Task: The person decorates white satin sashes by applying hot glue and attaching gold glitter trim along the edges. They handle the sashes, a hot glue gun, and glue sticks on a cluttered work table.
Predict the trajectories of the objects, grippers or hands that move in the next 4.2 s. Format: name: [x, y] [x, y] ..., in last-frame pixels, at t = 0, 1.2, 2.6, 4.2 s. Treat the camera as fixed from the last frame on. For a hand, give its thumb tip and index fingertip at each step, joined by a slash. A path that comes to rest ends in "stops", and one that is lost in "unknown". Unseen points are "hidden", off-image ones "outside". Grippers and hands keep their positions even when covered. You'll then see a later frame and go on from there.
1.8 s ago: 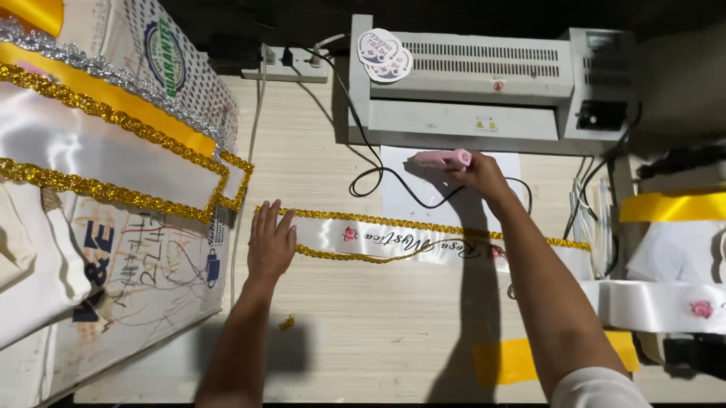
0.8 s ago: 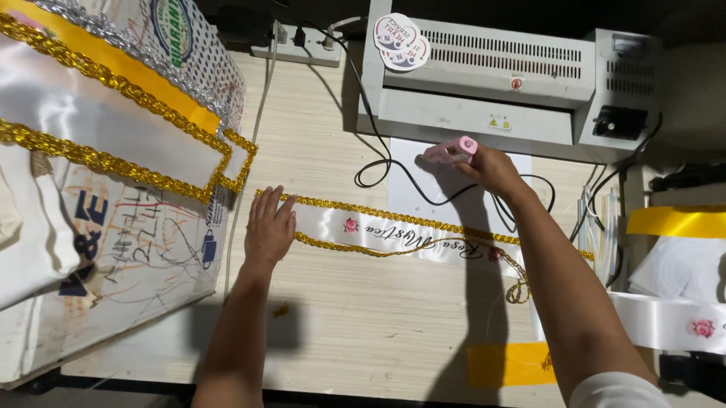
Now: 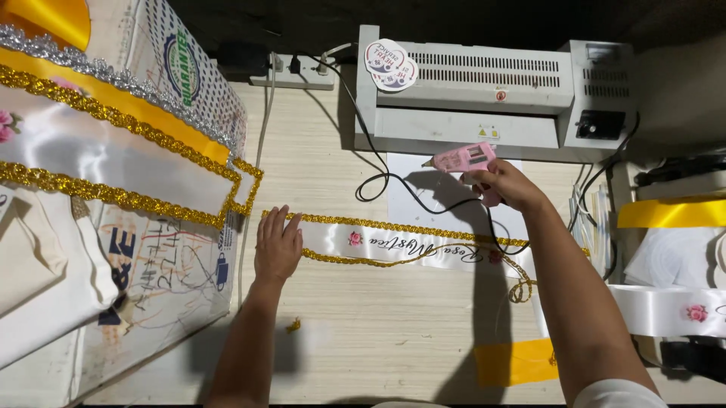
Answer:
pink hot glue gun: [470, 161] [469, 159] [467, 177] [504, 157]
right hand: [473, 173]/[467, 180] [474, 167]/[462, 174] [467, 186]/[465, 184] [507, 186]/[498, 167]

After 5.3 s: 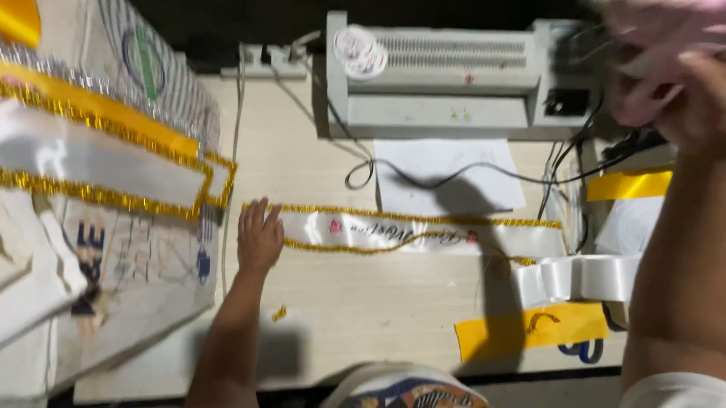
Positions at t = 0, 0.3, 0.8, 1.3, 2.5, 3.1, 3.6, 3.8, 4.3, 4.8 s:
pink hot glue gun: [664, 40] [479, 145] [422, 167] [376, 192] [306, 201] [297, 203] [291, 202] stops
gold glitter trim strip: [391, 246] [391, 246] [369, 259] [360, 256] [330, 260] [320, 259] stops
left hand: [279, 223]/[277, 206] [313, 234]/[309, 228] [310, 246]/[308, 241] [269, 250]/[272, 236] [256, 221]/[254, 224] [246, 225]/[255, 219] stops
right hand: [718, 74]/[700, 53] [477, 157]/[472, 147] [424, 175]/[418, 171] [380, 202]/[380, 199] [306, 209]/[308, 203] [298, 211]/[302, 204] [291, 209]/[299, 208] stops

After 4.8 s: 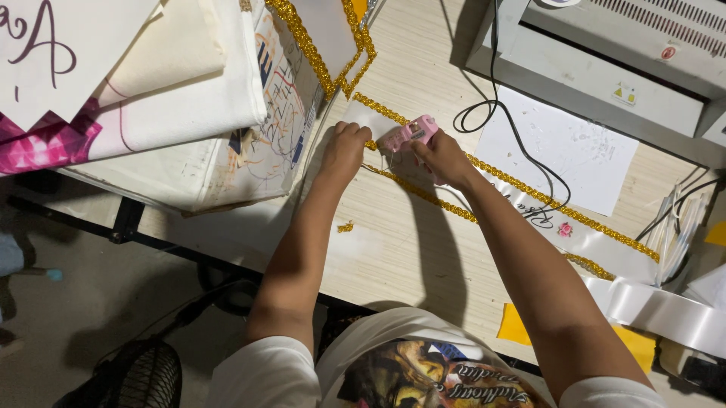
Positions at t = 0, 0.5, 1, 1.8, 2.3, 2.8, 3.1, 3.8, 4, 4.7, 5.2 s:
pink hot glue gun: [411, 135] [411, 136] [413, 137] [412, 137] [409, 138] [414, 140] [416, 141] [432, 149] [458, 155] [613, 174] [612, 156]
gold glitter trim strip: [440, 203] [440, 203] [440, 203] [439, 203] [440, 203] [441, 204] [443, 204] [447, 205] [447, 206] [468, 215] [471, 217]
white satin Rosa Mystica sash: [507, 199] [507, 199] [507, 199] [507, 199] [507, 199] [507, 199] [507, 199] [507, 199] [523, 206] [510, 198] [514, 200]
left hand: [356, 143]/[367, 138] [357, 143]/[365, 140] [356, 143]/[366, 140] [356, 142]/[366, 139] [357, 142]/[366, 140] [358, 143]/[366, 139] [357, 142]/[366, 138] [358, 143]/[369, 138] [358, 143]/[369, 138] [387, 147]/[377, 151] [389, 150]/[381, 150]
right hand: [412, 144]/[418, 145] [414, 145]/[420, 149] [415, 146]/[418, 150] [412, 145]/[415, 147] [411, 146]/[416, 146] [414, 149]/[419, 152] [417, 150]/[420, 157] [433, 159]/[436, 164] [458, 162]/[459, 174] [602, 190]/[586, 179] [595, 167]/[592, 161]

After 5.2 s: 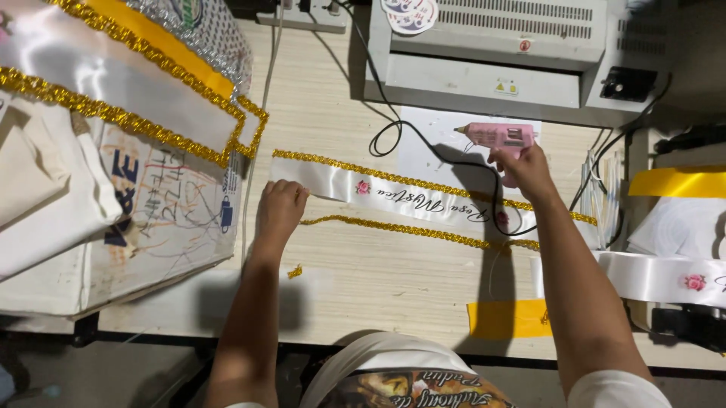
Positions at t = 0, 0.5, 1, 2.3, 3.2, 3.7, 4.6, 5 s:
pink hot glue gun: [503, 139] [491, 136] [492, 135] [486, 130] [488, 142] stops
large bunch of translucent glue sticks: [604, 195] [604, 195] [604, 195] [604, 195] [604, 195] [604, 195] [600, 201] [618, 202]
left hand: [306, 190]/[300, 191] [305, 184]/[301, 193] [304, 184]/[300, 194] [297, 192]/[295, 192] [275, 209]/[282, 195] [288, 213]/[286, 198] [545, 288]/[550, 281] [547, 277]/[548, 273]
right hand: [496, 152]/[494, 146] [495, 144]/[492, 141] [503, 156]/[499, 148] [498, 157]/[505, 132] [367, 228]/[366, 223] [579, 211]/[592, 207] [586, 220]/[598, 216] [606, 216]/[623, 210]

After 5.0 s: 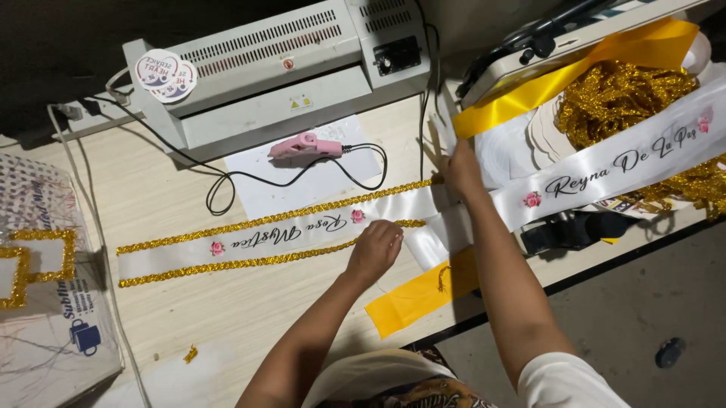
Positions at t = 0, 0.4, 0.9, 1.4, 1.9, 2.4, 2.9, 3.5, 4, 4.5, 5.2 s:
large bunch of translucent glue sticks: [445, 145] [477, 162] [472, 125] [291, 238] [290, 250] [287, 261] [280, 264] [260, 263] [249, 246] [250, 246] [254, 239]
left hand: [400, 237]/[400, 233] [401, 223]/[400, 223] [394, 232]/[391, 223] [314, 252]/[305, 243] [298, 285]/[276, 252] [295, 276]/[283, 252] [295, 284]/[268, 254] [281, 257]/[276, 250] [264, 241]/[262, 240] [264, 240]/[257, 235] [275, 234]/[261, 228]
right hand: [446, 160]/[457, 149] [467, 141]/[465, 140] [473, 157]/[471, 145] [305, 256]/[300, 245] [292, 261]/[286, 250] [291, 271]/[286, 259] [290, 272]/[289, 251] [270, 264]/[271, 251] [257, 254]/[256, 241] [256, 248]/[257, 236] [249, 245]/[247, 229]

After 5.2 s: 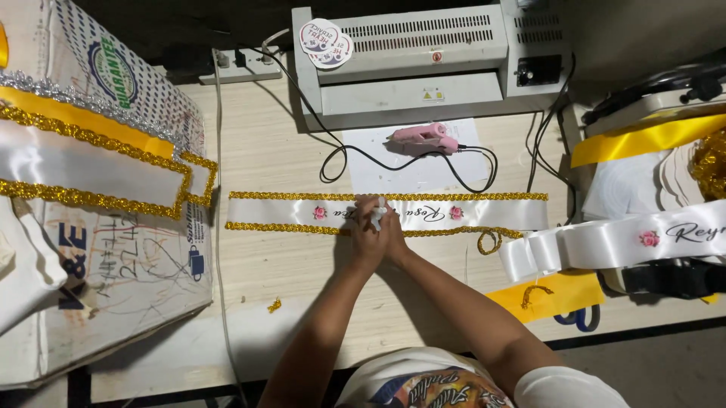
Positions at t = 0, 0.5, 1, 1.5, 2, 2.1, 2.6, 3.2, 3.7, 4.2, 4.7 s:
large bunch of translucent glue sticks: [378, 213] [373, 199] [365, 201] [453, 218] [508, 237] [510, 236] [484, 219] [360, 219] [365, 202] [358, 189] [363, 205]
small bunch of translucent glue sticks: hidden hidden hidden hidden [586, 184] [587, 182] hidden hidden [388, 204] [403, 209] [411, 193]
left hand: [388, 214]/[378, 204] [388, 196]/[384, 192] [381, 194]/[384, 187] [464, 213]/[466, 207] [518, 221]/[520, 216] [519, 220]/[522, 216] [490, 211]/[493, 205] [371, 214]/[357, 204] [380, 206]/[367, 192] [368, 185]/[355, 169] [351, 185]/[361, 179]
right hand: [361, 218]/[360, 203] [376, 197]/[368, 200] [430, 190]/[447, 170] [587, 212]/[590, 204] [580, 201]/[579, 199] [579, 197]/[579, 195] [581, 187]/[586, 169] [374, 210]/[365, 203] [387, 208]/[377, 197] [383, 207]/[379, 193] [401, 186]/[398, 191]

